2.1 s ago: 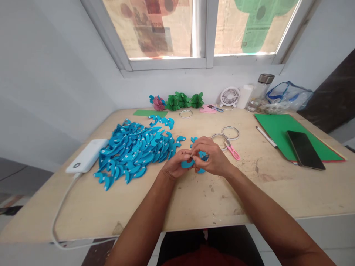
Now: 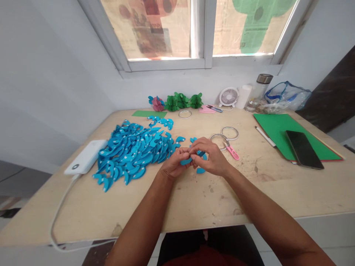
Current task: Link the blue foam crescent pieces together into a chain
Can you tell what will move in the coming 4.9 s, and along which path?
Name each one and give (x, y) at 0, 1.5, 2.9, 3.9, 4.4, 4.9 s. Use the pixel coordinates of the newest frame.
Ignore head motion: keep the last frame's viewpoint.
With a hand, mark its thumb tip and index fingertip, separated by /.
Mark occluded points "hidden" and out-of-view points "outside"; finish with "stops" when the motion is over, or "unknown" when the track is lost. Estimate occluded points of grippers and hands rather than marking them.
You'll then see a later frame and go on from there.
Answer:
left hand: (192, 155)/(196, 156) (193, 158)/(196, 159) (194, 158)/(196, 158) (194, 158)/(195, 158) (193, 158)/(198, 157) (189, 147)/(194, 148)
right hand: (193, 155)/(191, 158) (196, 156)/(195, 159) (192, 155)/(192, 159) (192, 155)/(193, 160) (196, 156)/(194, 159) (195, 148)/(194, 149)

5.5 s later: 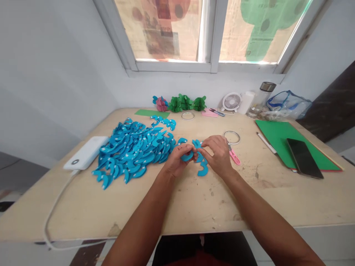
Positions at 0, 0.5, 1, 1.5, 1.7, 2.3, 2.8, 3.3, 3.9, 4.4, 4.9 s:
blue foam crescent piece: (187, 157) (187, 157) (188, 156) (188, 154) (190, 152) (194, 147) (195, 148) (195, 148) (195, 146) stops

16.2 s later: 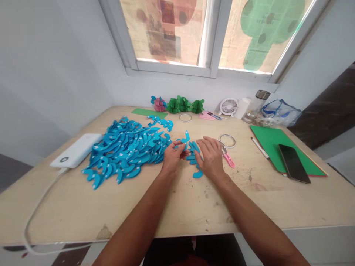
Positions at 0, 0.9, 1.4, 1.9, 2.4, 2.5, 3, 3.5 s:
blue foam crescent piece: (186, 138) (196, 140) (198, 138) (193, 137) stops
left hand: (188, 144)/(184, 145) (197, 149)/(193, 149) (198, 152)/(196, 151) (194, 150)/(192, 148) stops
right hand: (196, 152)/(195, 143) (199, 149)/(197, 150) (207, 144)/(204, 144) (230, 146)/(226, 146) (228, 148)/(226, 150) (228, 148)/(226, 150) (227, 147)/(226, 149) (218, 144)/(219, 146)

